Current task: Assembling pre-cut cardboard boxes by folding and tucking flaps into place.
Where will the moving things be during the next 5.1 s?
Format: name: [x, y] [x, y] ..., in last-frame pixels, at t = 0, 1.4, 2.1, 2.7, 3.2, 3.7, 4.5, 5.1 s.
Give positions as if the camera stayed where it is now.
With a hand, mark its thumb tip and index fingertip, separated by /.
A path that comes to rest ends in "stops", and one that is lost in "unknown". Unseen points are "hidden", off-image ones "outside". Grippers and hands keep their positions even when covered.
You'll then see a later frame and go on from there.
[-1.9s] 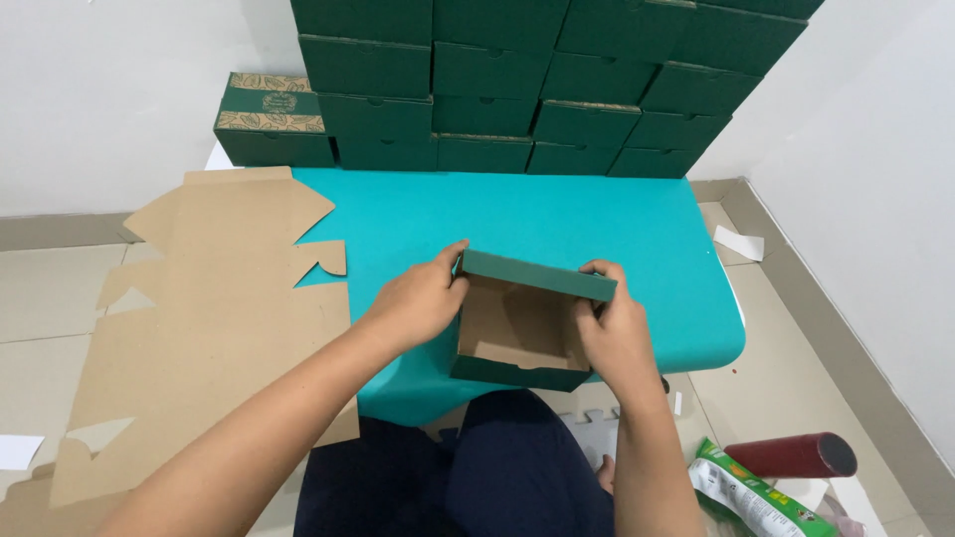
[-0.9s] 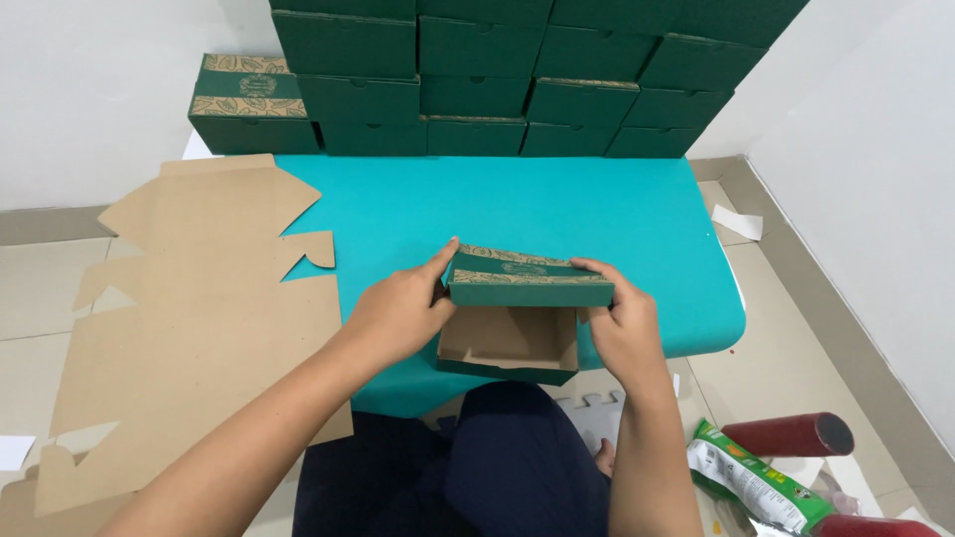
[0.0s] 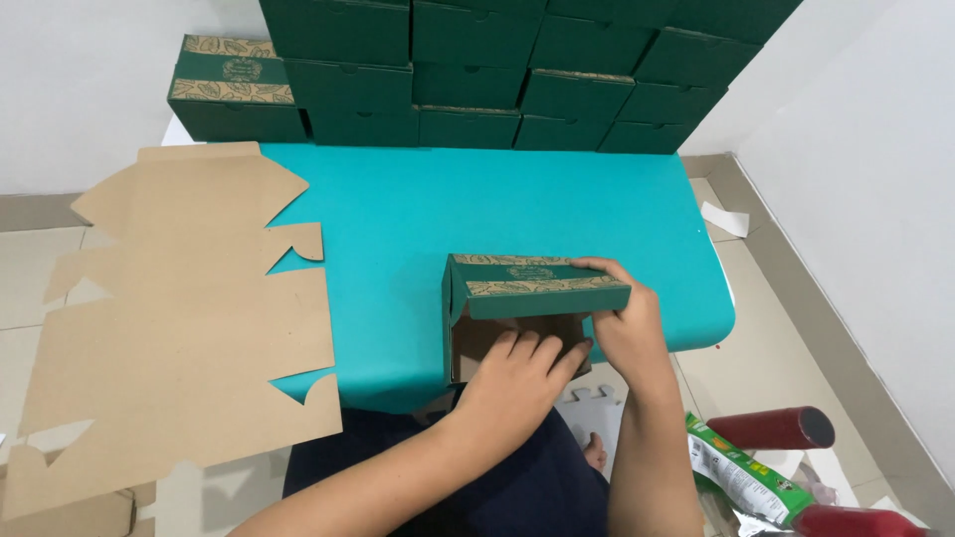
left hand: [551, 375]/[576, 332] [439, 313]/[438, 290] [425, 308]/[438, 276] [427, 322]/[435, 279] [460, 380]/[466, 294] [462, 375]/[474, 323] [463, 380]/[476, 335] [483, 423]/[429, 348]
right hand: [597, 301]/[574, 266] [589, 318]/[560, 272] [591, 321]/[558, 275] [602, 331]/[561, 276] [567, 349]/[556, 314] [565, 364]/[550, 336] [578, 368]/[574, 356] [591, 389]/[599, 363]

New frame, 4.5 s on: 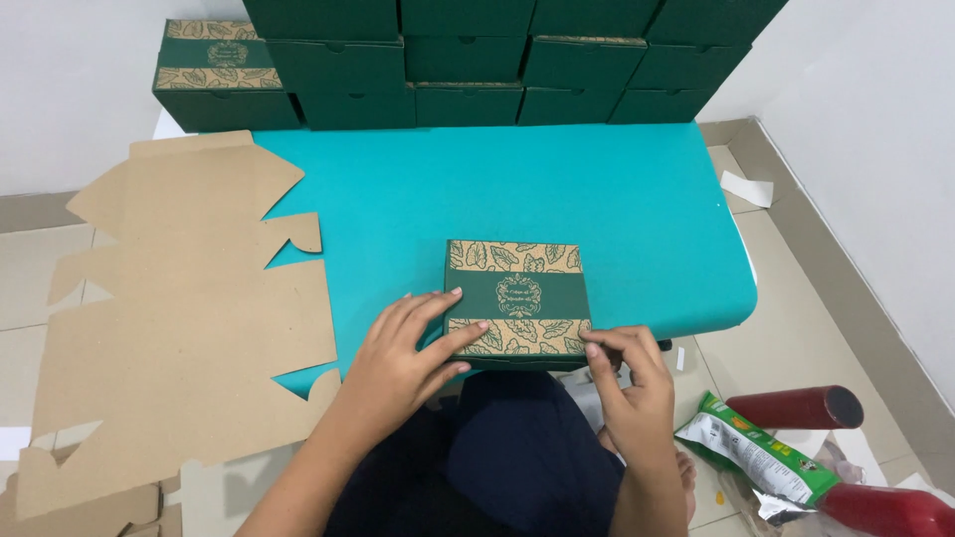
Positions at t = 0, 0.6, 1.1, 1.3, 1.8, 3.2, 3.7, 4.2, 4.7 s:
green leaf-patterned cardboard box: [516, 303] [518, 301] [314, 211] [199, 129] [207, 27] [196, 10] stops
flat die-cut cardboard box blank: [184, 304] [184, 304] [184, 304] [184, 304] [184, 304] [165, 308] [448, 263] [486, 247] [491, 248]
left hand: [468, 368]/[480, 322] [489, 412]/[432, 337] [337, 346]/[236, 277] [230, 221]/[122, 170] [193, 73]/[119, 26] [123, 452]/[111, 441] [436, 379]/[442, 355] [468, 360]/[473, 322] [487, 377]/[479, 321]
right hand: [588, 352]/[584, 340] [603, 373]/[611, 346] [408, 326]/[404, 274] [295, 229]/[291, 172] [267, 114]/[271, 68] [338, 374]/[323, 363] [579, 345]/[590, 341] [580, 324]/[596, 329] [482, 365]/[489, 324]

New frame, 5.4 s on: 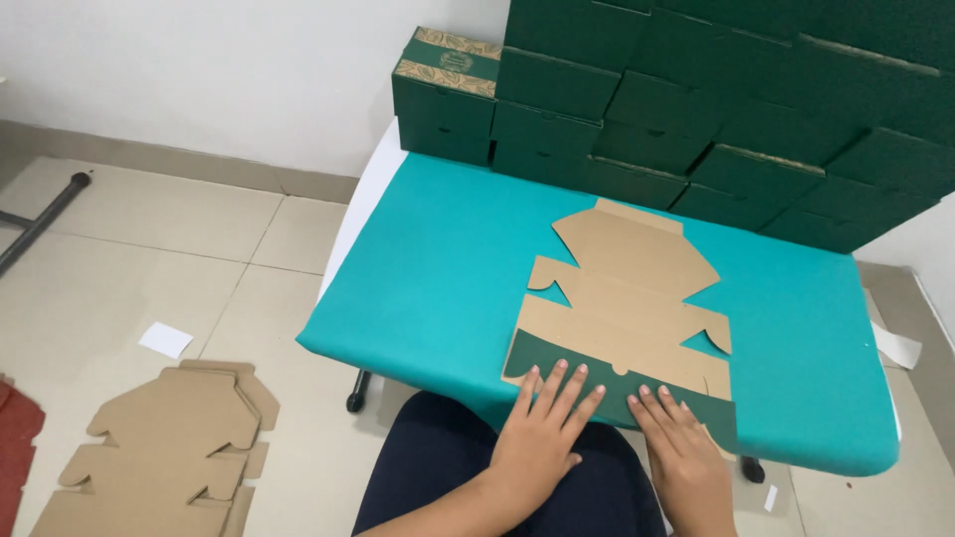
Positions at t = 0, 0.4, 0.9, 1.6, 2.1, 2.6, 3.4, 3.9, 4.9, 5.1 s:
flat die-cut cardboard box blank: [627, 321] [624, 329] [629, 349] [641, 337] [649, 341] [651, 340] [642, 342] [652, 340] [679, 340] [660, 333]
left hand: [578, 458]/[598, 385] [583, 465]/[594, 388] [628, 522]/[656, 449] [615, 459]/[626, 378] [591, 349]/[549, 290] [576, 354]/[561, 290] [610, 461]/[622, 383] [614, 410]/[579, 330] [584, 319]/[568, 295] [600, 369]/[588, 333]
right hand: [646, 437]/[634, 399] [645, 437]/[642, 402] [691, 441]/[687, 417] [683, 357]/[691, 336] [644, 404]/[641, 381] [631, 398]/[629, 376] [655, 409]/[656, 394] [727, 441]/[790, 426] [643, 434]/[669, 400] [624, 423]/[648, 391]

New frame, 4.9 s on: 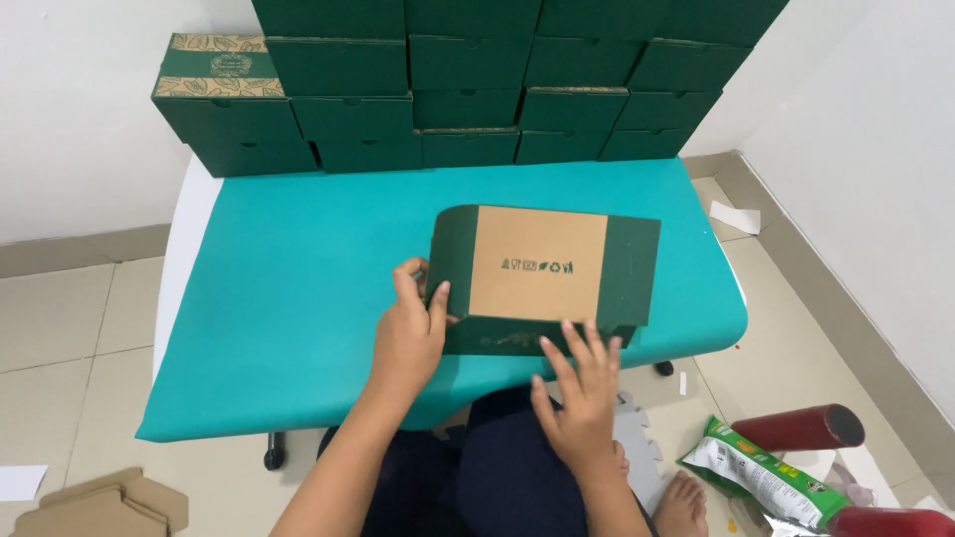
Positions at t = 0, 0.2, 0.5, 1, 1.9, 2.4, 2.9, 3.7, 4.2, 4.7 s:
flat die-cut cardboard box blank: [540, 277] [521, 277] [517, 283] [517, 283] [519, 284] [517, 279] [554, 262] [545, 279] [527, 280] [524, 280]
left hand: [443, 289]/[422, 270] [471, 332]/[446, 302] [496, 399]/[485, 352] [511, 414]/[482, 352] [491, 399]/[483, 356] [485, 422]/[456, 351] [485, 436]/[461, 359] [444, 378]/[455, 336] [406, 338]/[376, 300] [404, 340]/[390, 312]
right hand: [534, 377]/[544, 338] [515, 373]/[527, 336] [498, 376]/[498, 356] [565, 364]/[564, 350] [498, 379]/[501, 358] [631, 308]/[632, 289] [637, 270]/[630, 266] [491, 398]/[501, 332] [410, 399]/[422, 338] [411, 408]/[421, 332]

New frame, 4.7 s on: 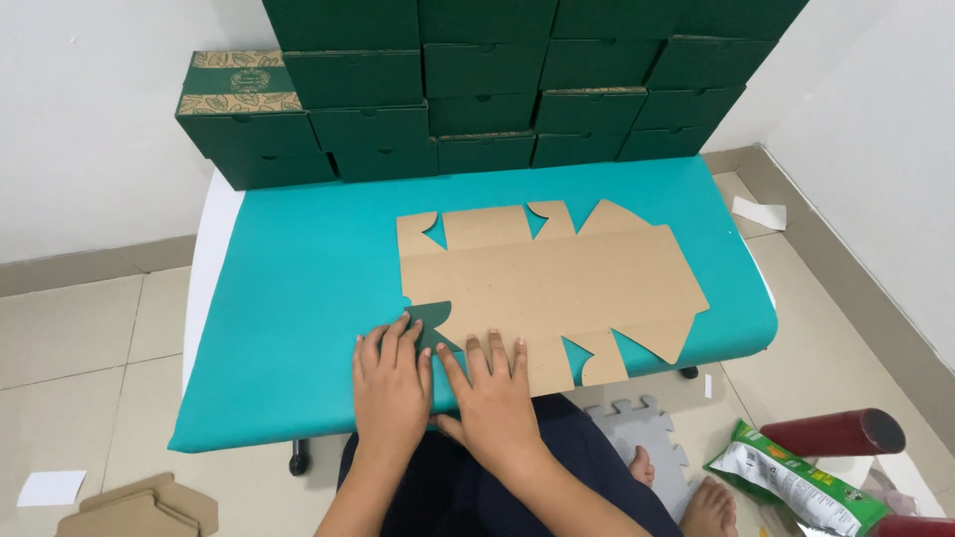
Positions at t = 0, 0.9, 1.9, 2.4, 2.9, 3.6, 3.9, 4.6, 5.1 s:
flat die-cut cardboard box blank: [546, 289] [546, 284] [548, 288] [490, 295] stops
left hand: [426, 353]/[411, 325] [425, 354]/[411, 325] [511, 417]/[499, 334] [438, 416]/[412, 353] [510, 430]/[498, 340] [511, 424]/[505, 341] stops
right hand: [434, 421]/[443, 344] [521, 326]/[549, 278] [518, 376]/[531, 330] [562, 394]/[548, 361] [553, 378]/[553, 343] [512, 372]/[515, 354] [564, 395]/[580, 341] [572, 356]/[585, 335] [555, 367]/[560, 348]

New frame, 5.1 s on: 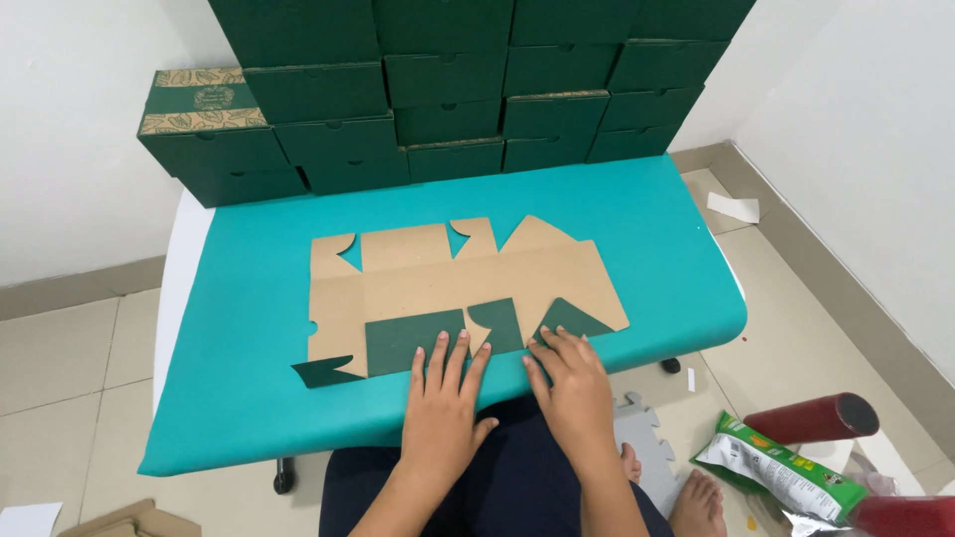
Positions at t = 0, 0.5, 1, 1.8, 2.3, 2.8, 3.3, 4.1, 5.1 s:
flat die-cut cardboard box blank: [463, 298] [462, 298] [464, 299] [460, 297] [459, 294] [460, 297] [455, 295] [446, 292] [444, 321]
left hand: [493, 424]/[482, 343] [492, 424]/[483, 344] [493, 424]/[484, 345] [492, 425]/[481, 346] [493, 422]/[479, 345] [494, 422]/[480, 344] [496, 416]/[478, 344] [498, 419]/[478, 343] [548, 417]/[557, 385]
right hand: [527, 364]/[531, 345] [509, 375]/[530, 346] [504, 368]/[529, 349] [496, 383]/[517, 352] unknown

